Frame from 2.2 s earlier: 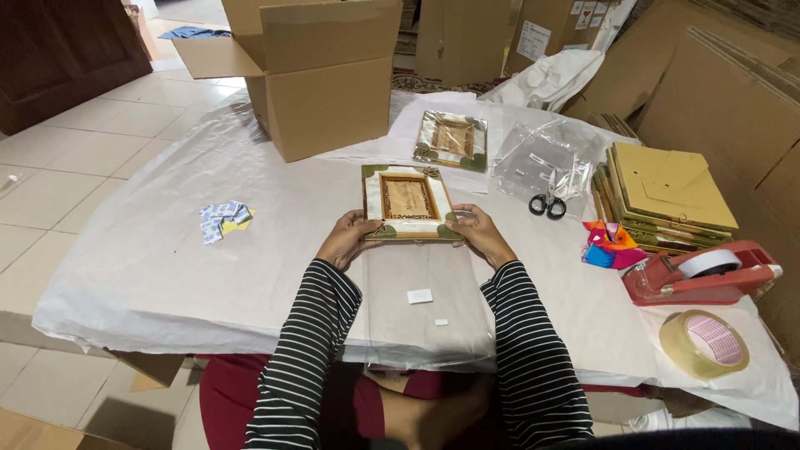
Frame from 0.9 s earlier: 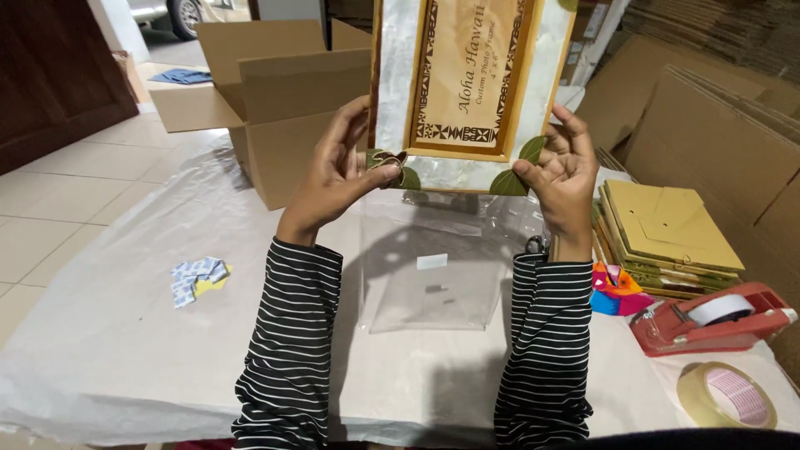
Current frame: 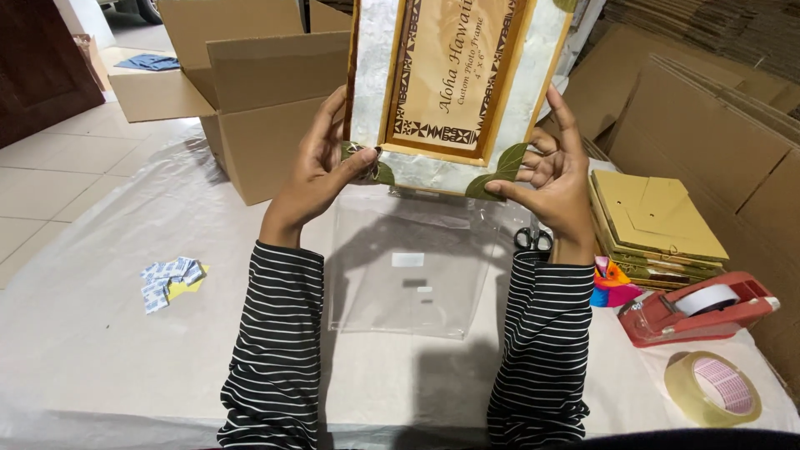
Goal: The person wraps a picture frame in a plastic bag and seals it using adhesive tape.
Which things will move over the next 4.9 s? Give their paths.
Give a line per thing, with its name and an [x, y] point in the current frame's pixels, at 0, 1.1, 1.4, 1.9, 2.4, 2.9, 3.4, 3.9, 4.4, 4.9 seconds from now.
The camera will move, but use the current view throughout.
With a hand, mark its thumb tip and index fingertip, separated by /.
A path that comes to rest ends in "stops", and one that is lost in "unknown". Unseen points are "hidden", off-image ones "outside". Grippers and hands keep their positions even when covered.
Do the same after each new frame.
white picture frame with green leaf corners: [452, 65] [432, 109] [438, 116] [440, 127] [443, 138] [437, 144] [424, 156] [365, 182] [310, 202] [312, 217]
clear plastic bag with white labels: [410, 247] [413, 253] [408, 253] [412, 255] [411, 259] [411, 257] [421, 256] [392, 267] [379, 318] [367, 327]
left hand: [375, 158]/[353, 90] [376, 145]/[340, 77] [380, 155]/[339, 74] [383, 159]/[332, 71] [384, 162]/[340, 75] [385, 162]/[326, 69] [376, 136]/[313, 70] [310, 138]/[322, 122] [301, 153]/[325, 141] [284, 220]/[307, 204]
right hand: [488, 187]/[554, 88] [491, 169]/[534, 96] [490, 177]/[536, 98] [501, 179]/[539, 109] [500, 182]/[547, 98] [496, 185]/[542, 99] [488, 184]/[537, 102] [405, 277]/[418, 173] [368, 240]/[347, 207] [373, 224]/[368, 222]

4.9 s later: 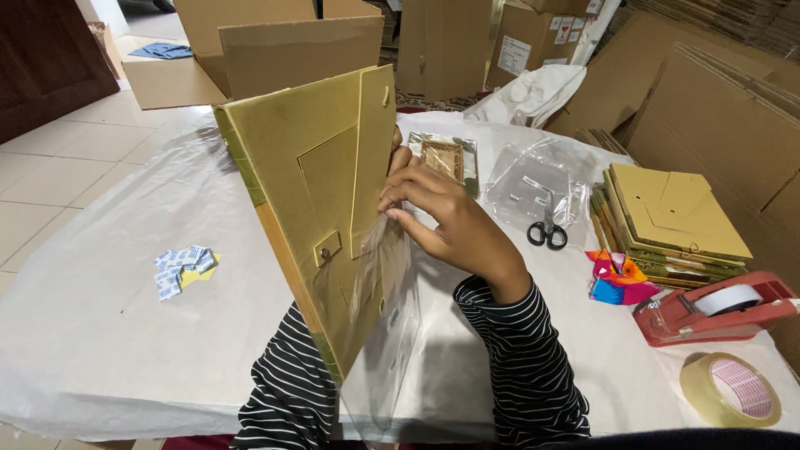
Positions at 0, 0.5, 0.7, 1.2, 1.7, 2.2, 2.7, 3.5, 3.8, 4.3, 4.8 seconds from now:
white picture frame with green leaf corners: [325, 206] [328, 207] [329, 210] [360, 206] [419, 200] [438, 155] [504, 150] [498, 171] [494, 177] [476, 185] [462, 204]
clear plastic bag with white labels: [379, 319] [375, 316] [377, 315] [395, 320] [414, 294] [432, 243] [458, 263] [456, 291] [456, 297] [443, 286] [434, 261]
left hand: [296, 208]/[319, 193] [290, 226]/[312, 211] [293, 224]/[315, 210] [369, 149]/[384, 144] [396, 125]/[400, 124] [393, 107]/[367, 87] [401, 162]/[403, 113] [400, 214]/[411, 183] [410, 206]/[409, 190] [414, 179]/[414, 156] [407, 152]/[408, 142]
right hand: [388, 214]/[383, 211] [400, 218]/[389, 212] [405, 215]/[394, 214] [403, 262]/[394, 262] [479, 240]/[467, 227] [492, 157]/[525, 104] [576, 129]/[594, 83] [577, 135]/[575, 96] [562, 132]/[555, 94] [559, 126]/[563, 85] [555, 139]/[614, 65]

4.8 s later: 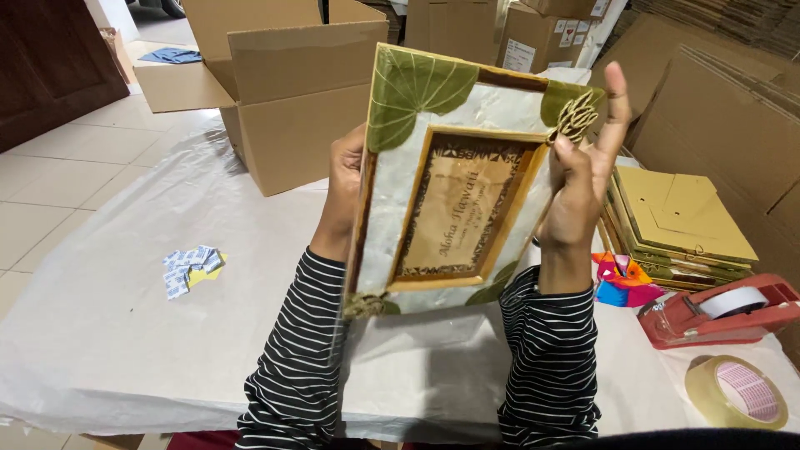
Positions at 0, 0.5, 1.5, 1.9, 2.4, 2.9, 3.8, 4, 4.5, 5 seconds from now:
white picture frame with green leaf corners: [465, 206] [455, 213] [467, 217] [466, 217] [470, 213] [472, 216] [453, 222] [436, 228] [436, 232] [437, 249]
clear plastic bag with white labels: [438, 262] [435, 261] [454, 245] [460, 237] [465, 230] [467, 231] [450, 237] [436, 240] [437, 242] [437, 251]
left hand: [410, 155]/[411, 145] [402, 147]/[409, 138] [414, 180]/[413, 103] [447, 185]/[442, 160] [444, 184]/[445, 154] [443, 175]/[441, 169] [466, 194]/[474, 171] [477, 202]/[495, 181] [468, 188]/[485, 173] [449, 181]/[458, 172]
right hand: [557, 141]/[616, 68] [564, 138]/[577, 107] [568, 119]/[579, 121] [562, 123]/[577, 125] [564, 120]/[580, 123] [564, 123]/[583, 125] [529, 129]/[546, 128] [506, 136]/[520, 134] [484, 142]/[490, 143] [475, 155]/[471, 155]

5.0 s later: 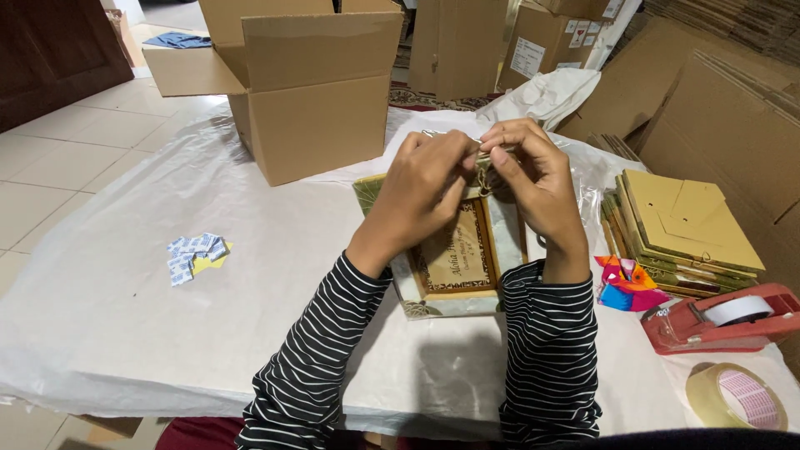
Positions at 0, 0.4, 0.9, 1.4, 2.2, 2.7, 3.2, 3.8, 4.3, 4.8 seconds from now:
white picture frame with green leaf corners: [448, 244] [444, 240] [490, 245] [480, 241] [446, 225] [439, 228] [440, 229] [443, 235] [446, 245] [448, 257]
clear plastic bag with white labels: [448, 246] [444, 242] [490, 247] [480, 243] [446, 226] [439, 229] [440, 229] [443, 235] [446, 245] [448, 257]
left hand: [462, 175]/[472, 166] [465, 179]/[469, 156] [398, 187]/[405, 162] [392, 192]/[397, 177] [396, 164]/[391, 162] [388, 166]/[386, 162] [401, 176]/[399, 173] [399, 179]/[395, 182] [408, 179]/[401, 178] [432, 214]/[430, 207]
right hand: [491, 149]/[486, 150] [488, 162]/[495, 161] [529, 151]/[533, 151] [523, 146]/[531, 148] [523, 143]/[529, 144] [523, 169]/[523, 139] [497, 176]/[497, 155] [501, 176]/[506, 173] [508, 182]/[513, 180] [518, 217]/[520, 204]

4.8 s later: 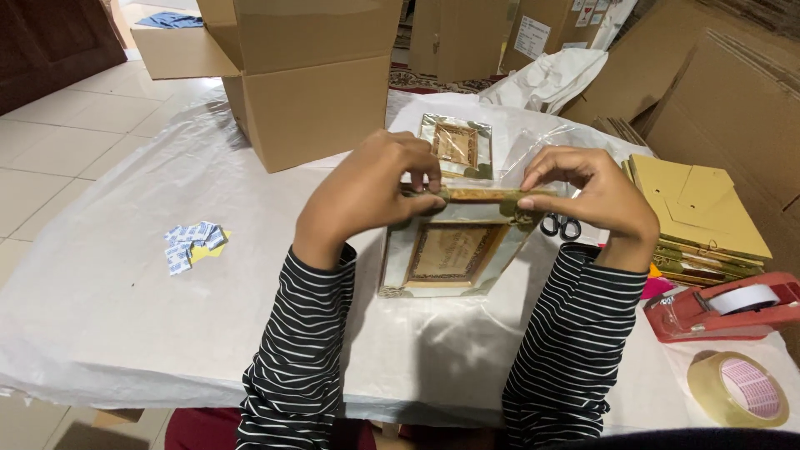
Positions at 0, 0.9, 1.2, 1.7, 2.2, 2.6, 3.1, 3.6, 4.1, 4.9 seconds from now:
white picture frame with green leaf corners: [450, 247] [437, 245] [429, 246] [444, 246] stops
clear plastic bag with white labels: [450, 247] [437, 245] [429, 246] [444, 245] stops
left hand: [435, 204]/[432, 196] [399, 195]/[396, 190] [381, 190]/[379, 182] [438, 187]/[434, 182] [436, 184]/[436, 184] [435, 183]/[433, 184] [438, 187]/[435, 184] [436, 184]/[433, 182] [435, 195]/[431, 183] [440, 179]/[433, 180]
right hand: [523, 206]/[526, 193] [469, 196]/[474, 185] [452, 191]/[457, 183] [487, 197]/[488, 191] [484, 194]/[484, 189] [482, 194]/[483, 189] [479, 208]/[482, 186] [478, 206]/[481, 182] [478, 204]/[477, 179] [481, 184]/[476, 182]

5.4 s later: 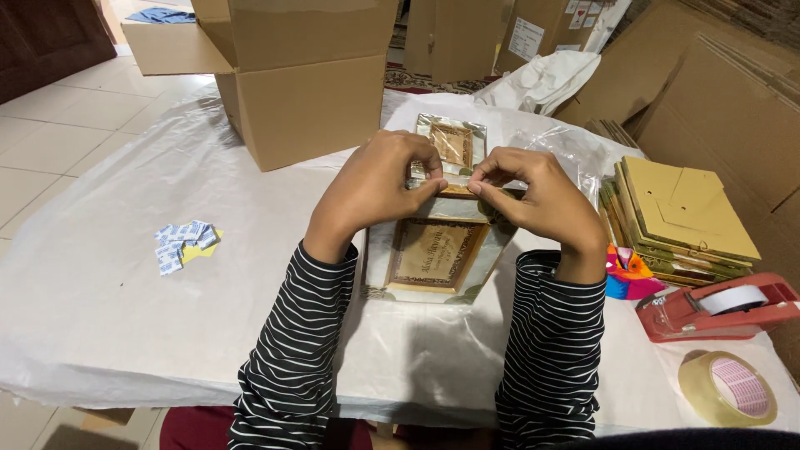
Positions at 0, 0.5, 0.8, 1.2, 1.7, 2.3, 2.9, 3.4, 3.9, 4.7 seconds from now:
left hand: [437, 182]/[432, 181] [437, 182]/[441, 172] [436, 183]/[442, 178] [437, 178]/[442, 181] [435, 177]/[439, 179] [437, 177]/[437, 173] [423, 193]/[423, 177] [423, 193]/[421, 181] [423, 196]/[422, 184] [425, 200]/[424, 190]
right hand: [476, 186]/[474, 183] [475, 189]/[466, 171] [475, 187]/[467, 181] [475, 187]/[471, 183] [473, 183]/[468, 179] [473, 182]/[463, 169] [471, 181]/[462, 175] [472, 182]/[461, 177] [474, 184]/[463, 184] [477, 192]/[469, 200]

